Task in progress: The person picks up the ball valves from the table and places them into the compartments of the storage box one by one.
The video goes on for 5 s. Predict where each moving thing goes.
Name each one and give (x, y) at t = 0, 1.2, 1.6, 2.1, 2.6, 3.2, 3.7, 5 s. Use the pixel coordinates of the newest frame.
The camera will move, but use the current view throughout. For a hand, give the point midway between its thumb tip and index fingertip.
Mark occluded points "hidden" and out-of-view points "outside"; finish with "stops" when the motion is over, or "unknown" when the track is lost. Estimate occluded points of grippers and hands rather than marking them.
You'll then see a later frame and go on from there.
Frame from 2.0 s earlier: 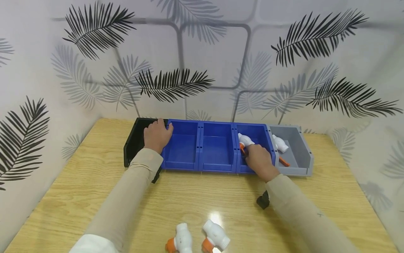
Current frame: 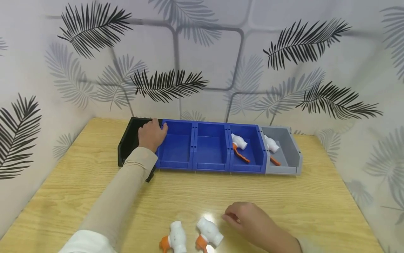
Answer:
white ball valve with orange handle: (208, 234) (208, 233) (208, 233) (208, 233) (209, 232) (209, 229) (211, 225) (218, 160)
right hand: (223, 211) (213, 250) (212, 252) (208, 251) (212, 249) (215, 246) (218, 238) (219, 176)

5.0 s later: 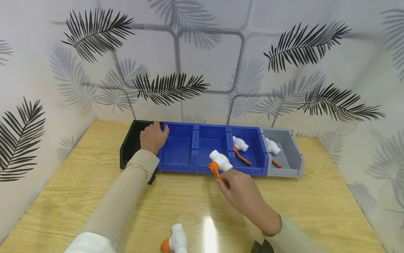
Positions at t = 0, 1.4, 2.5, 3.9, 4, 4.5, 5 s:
white ball valve with orange handle: (219, 162) (208, 145) stops
right hand: (220, 178) (208, 155) (208, 153) (285, 135) (286, 136) (287, 135) (289, 135)

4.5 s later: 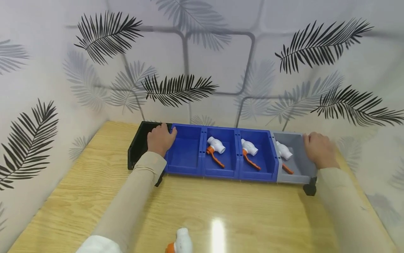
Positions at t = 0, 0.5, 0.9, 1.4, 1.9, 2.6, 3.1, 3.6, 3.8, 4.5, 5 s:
white ball valve with orange handle: (181, 245) (181, 245) (181, 245) (181, 245) (181, 245) (181, 245) (180, 245) (179, 243) (178, 243) (179, 239) (181, 232)
left hand: (174, 129) (174, 129) (174, 128) (176, 129) (188, 146) (177, 231) (174, 243) (171, 244) (172, 245) (172, 235) (175, 231)
right hand: (299, 138) (302, 138) (302, 140) (303, 141) (302, 142) (302, 141) (304, 142) (304, 142) (304, 143) stops

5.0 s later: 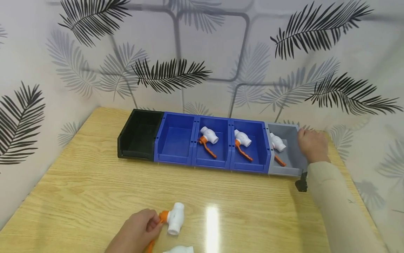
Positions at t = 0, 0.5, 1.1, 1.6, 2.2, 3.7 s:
white ball valve with orange handle: (172, 218) (172, 188) (168, 145) (174, 128) (173, 126) (178, 135)
left hand: (166, 218) (163, 193) (161, 155) (170, 140) (172, 133) (179, 140)

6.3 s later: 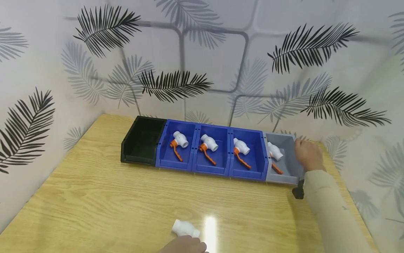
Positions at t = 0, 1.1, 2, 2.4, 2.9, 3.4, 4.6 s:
white ball valve with orange handle: hidden (190, 219) (189, 219) (184, 221) (183, 214) (169, 183) (143, 133)

